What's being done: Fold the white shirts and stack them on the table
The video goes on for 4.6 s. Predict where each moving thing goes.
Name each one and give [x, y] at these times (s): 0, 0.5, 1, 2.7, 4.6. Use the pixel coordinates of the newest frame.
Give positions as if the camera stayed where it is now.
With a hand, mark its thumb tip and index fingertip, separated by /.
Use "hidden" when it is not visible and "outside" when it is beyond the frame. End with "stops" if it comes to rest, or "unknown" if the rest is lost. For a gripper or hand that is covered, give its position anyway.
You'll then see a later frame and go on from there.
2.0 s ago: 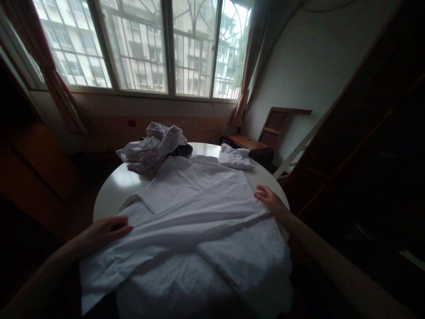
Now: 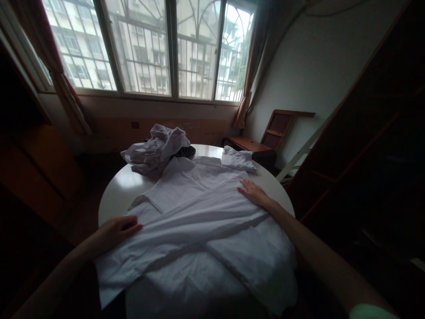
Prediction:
left hand: [142, 228]/[128, 235] [148, 197]/[155, 188] [148, 196]/[155, 187] [165, 176]/[161, 179] unknown
right hand: [238, 188]/[239, 182] [243, 186]/[241, 184] [254, 230]/[265, 236] [266, 253]/[281, 258] [286, 248]/[293, 259]

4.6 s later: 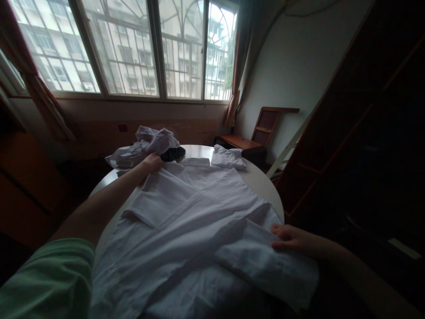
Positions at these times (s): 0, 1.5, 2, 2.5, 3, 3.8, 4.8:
right hand: [271, 245]/[278, 255] [262, 236]/[271, 245] [263, 238]/[273, 248] [254, 233]/[263, 242] [256, 233]/[265, 243] [257, 234]/[264, 244] [262, 240]/[269, 247]

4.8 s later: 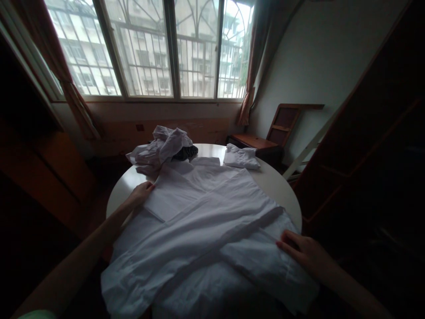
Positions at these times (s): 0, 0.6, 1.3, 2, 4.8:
white shirt: [205, 228] [204, 229] [203, 228] [205, 229] [212, 234]
left hand: [155, 187]/[154, 190] [166, 173]/[165, 177] [169, 176]/[164, 174] [165, 183]/[171, 169] [187, 175]/[185, 175]
right hand: [277, 241]/[285, 250] [280, 248]/[295, 263] [295, 224]/[298, 231] [247, 181]/[244, 179] [283, 230]/[290, 234]

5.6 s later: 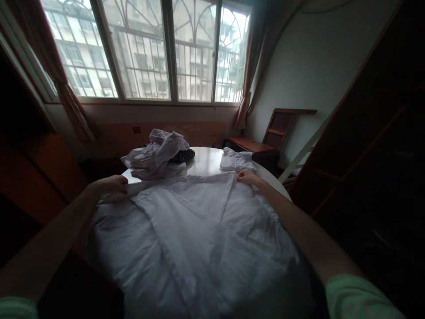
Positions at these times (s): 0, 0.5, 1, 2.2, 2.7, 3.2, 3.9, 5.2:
white shirt: [201, 237] [200, 226] [199, 219] [196, 223] [196, 224] [196, 223] [196, 223] [197, 196]
right hand: [239, 180]/[238, 180] [254, 160]/[254, 160] [252, 166]/[256, 162] [252, 281]/[243, 255] [252, 280]/[243, 254] [251, 280]/[243, 255] [253, 276]/[244, 256] [279, 205]/[283, 208]

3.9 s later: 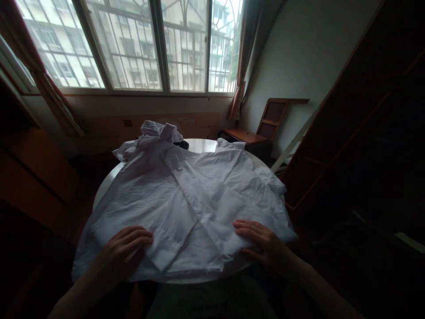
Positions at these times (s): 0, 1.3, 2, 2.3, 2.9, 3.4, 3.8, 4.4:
white shirt: [191, 208] [192, 183] stops
left hand: [144, 251]/[153, 244] [114, 172]/[117, 175] [117, 180]/[117, 179] [123, 183]/[122, 183] [124, 183]/[119, 185] [203, 190]/[208, 182] [182, 189]/[181, 180] [140, 187]/[138, 178]
right hand: [244, 251]/[236, 235] [269, 188]/[273, 191] [266, 185]/[268, 187] [267, 185]/[266, 186] [264, 182]/[266, 181] [202, 193]/[194, 184] [218, 194]/[215, 185] [254, 190]/[252, 180]

